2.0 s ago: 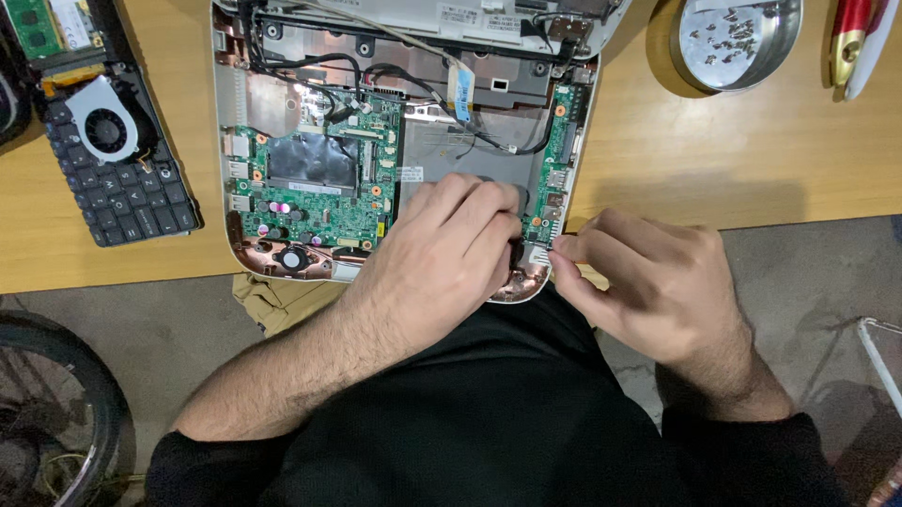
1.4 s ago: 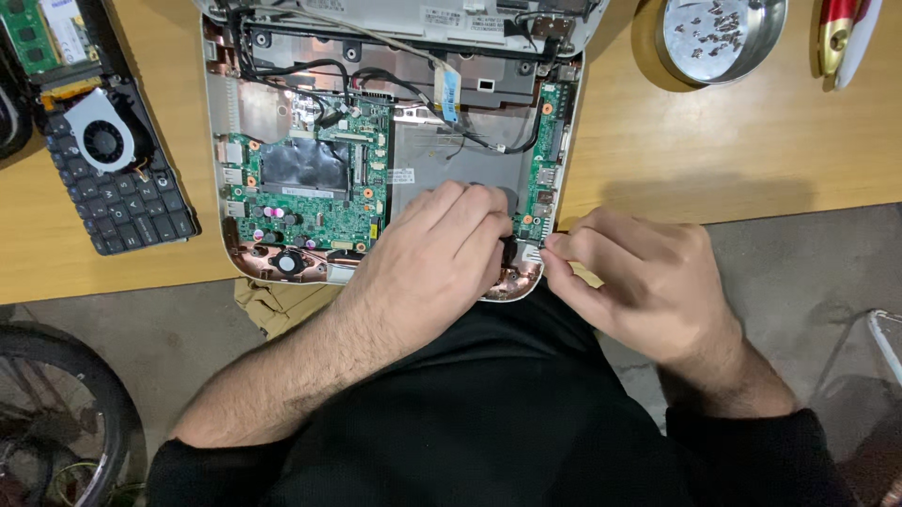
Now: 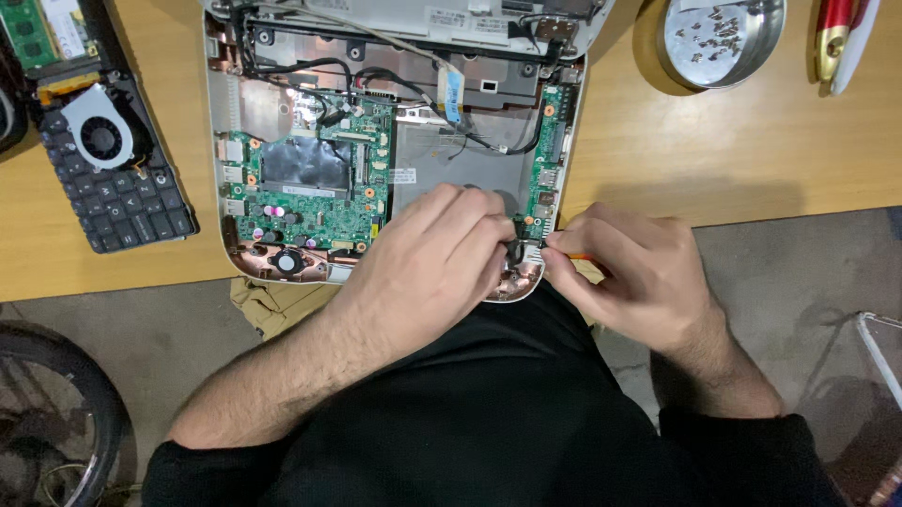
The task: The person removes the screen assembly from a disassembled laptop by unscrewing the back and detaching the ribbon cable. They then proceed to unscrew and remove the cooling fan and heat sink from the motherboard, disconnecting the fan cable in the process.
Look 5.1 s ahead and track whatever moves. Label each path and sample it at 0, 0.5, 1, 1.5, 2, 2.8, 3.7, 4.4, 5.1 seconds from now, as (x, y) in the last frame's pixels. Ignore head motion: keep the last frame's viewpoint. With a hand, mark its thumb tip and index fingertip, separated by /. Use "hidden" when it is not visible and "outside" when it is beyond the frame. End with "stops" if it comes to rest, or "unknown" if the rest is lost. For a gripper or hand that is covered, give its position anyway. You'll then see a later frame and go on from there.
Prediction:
orange-handled screwdriver: (575, 255) (584, 259) (631, 203) (610, 182) (582, 201) (592, 213) (546, 235) (570, 216) (566, 221)
thin grey cable with connectors: hidden hidden (502, 255) (327, 193) (162, 134) (147, 113) stops
left hand: (501, 242)/(505, 232) (550, 262)/(540, 248) (443, 275)/(438, 270) (284, 251)/(277, 250) (215, 240)/(212, 232) (277, 253)/(298, 246) (485, 228)/(482, 219) (480, 228)/(478, 224) (485, 225)/(476, 225)
right hand: (551, 244)/(562, 252) (539, 284)/(547, 259) (610, 211)/(596, 202) (566, 180)/(565, 163) (542, 207)/(551, 194) (566, 208)/(561, 187) (529, 237)/(535, 222) (515, 237)/(523, 223) (516, 226)/(514, 223)

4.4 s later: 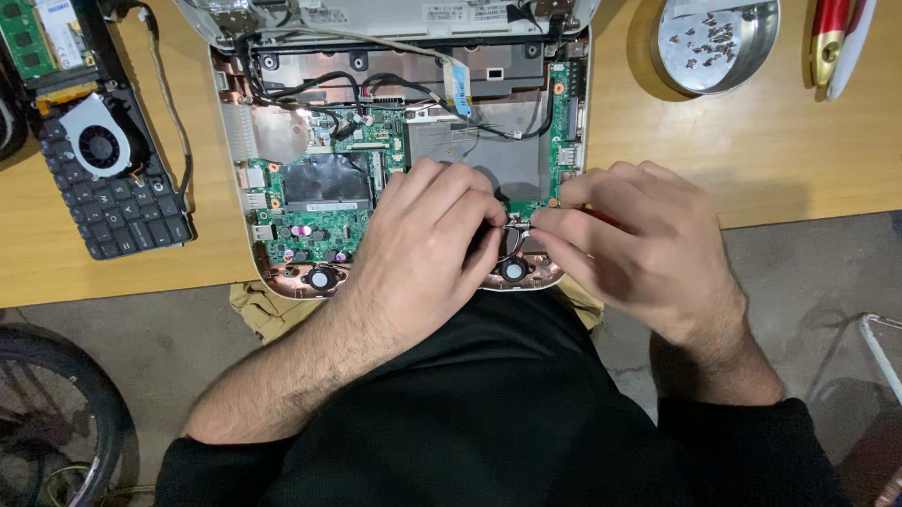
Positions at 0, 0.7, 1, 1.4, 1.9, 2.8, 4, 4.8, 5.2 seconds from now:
orange-handled screwdriver: (592, 215) (587, 220) (589, 223) (592, 222) (595, 223) (612, 224) (606, 213) hidden hidden
left hand: (496, 226)/(493, 221) (500, 222)/(491, 222) (500, 220)/(491, 223) (498, 219)/(492, 221) (500, 225)/(497, 220) (487, 231)/(480, 229) (508, 219)/(507, 210) (513, 210)/(514, 208) (511, 230)/(511, 224)
right hand: (533, 239)/(541, 222) (534, 226)/(532, 222) (533, 227)/(533, 220) (533, 225)/(535, 220) (534, 227)/(534, 218) (543, 228)/(546, 210) (550, 205)/(561, 216) (538, 207)/(551, 215) (562, 209)/(569, 208)

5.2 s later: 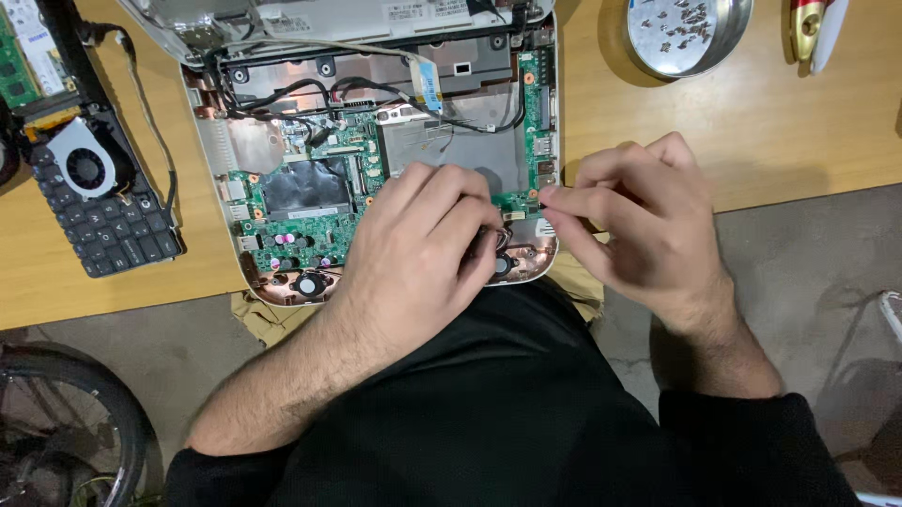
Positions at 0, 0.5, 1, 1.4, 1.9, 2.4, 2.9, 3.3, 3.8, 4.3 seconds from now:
orange-handled screwdriver: hidden (598, 220) (581, 227) (590, 227) (636, 235) (569, 214) (550, 222) (540, 227) (515, 232) (517, 231)
left hand: (491, 226)/(490, 220) (484, 239)/(471, 231) (481, 259)/(474, 235) (465, 248)/(463, 234) (480, 224)/(485, 187) (479, 221)/(479, 193) (479, 219)/(480, 194) (483, 222)/(482, 192) stops
right hand: (546, 201)/(550, 199) (543, 220)/(541, 222) (532, 241)/(525, 225) (532, 244)/(536, 228) (578, 248)/(627, 223) (535, 212)/(614, 214) (526, 212)/(595, 233) (505, 230)/(582, 230) (517, 262)/(536, 221) (533, 239)/(522, 198)

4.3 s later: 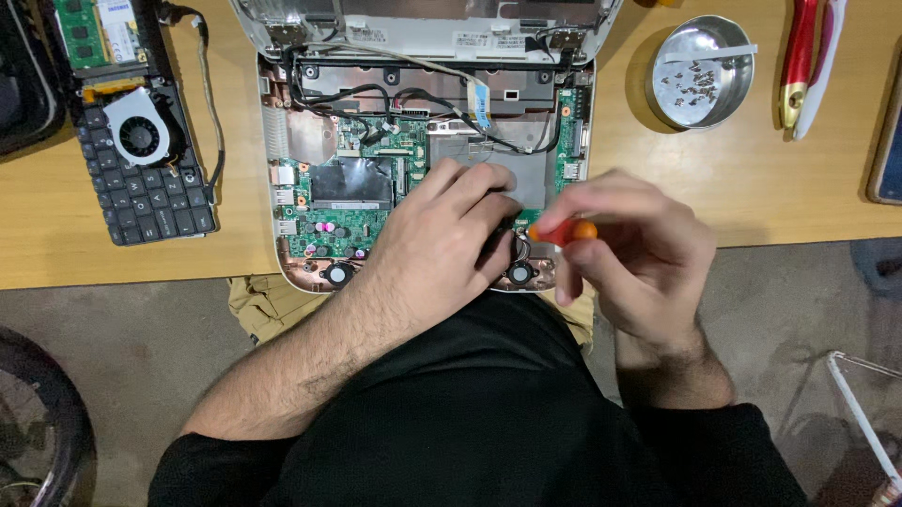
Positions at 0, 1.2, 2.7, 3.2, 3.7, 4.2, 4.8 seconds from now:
orange-handled screwdriver: (561, 232) (561, 232) (566, 223) (583, 218) (585, 216) (574, 242) (574, 247)
right hand: (574, 241)/(569, 205) (580, 236)/(548, 212) (579, 235)/(554, 189) (601, 232)/(577, 191) (603, 229)/(582, 190) (571, 255)/(602, 219) (546, 261)/(597, 230)

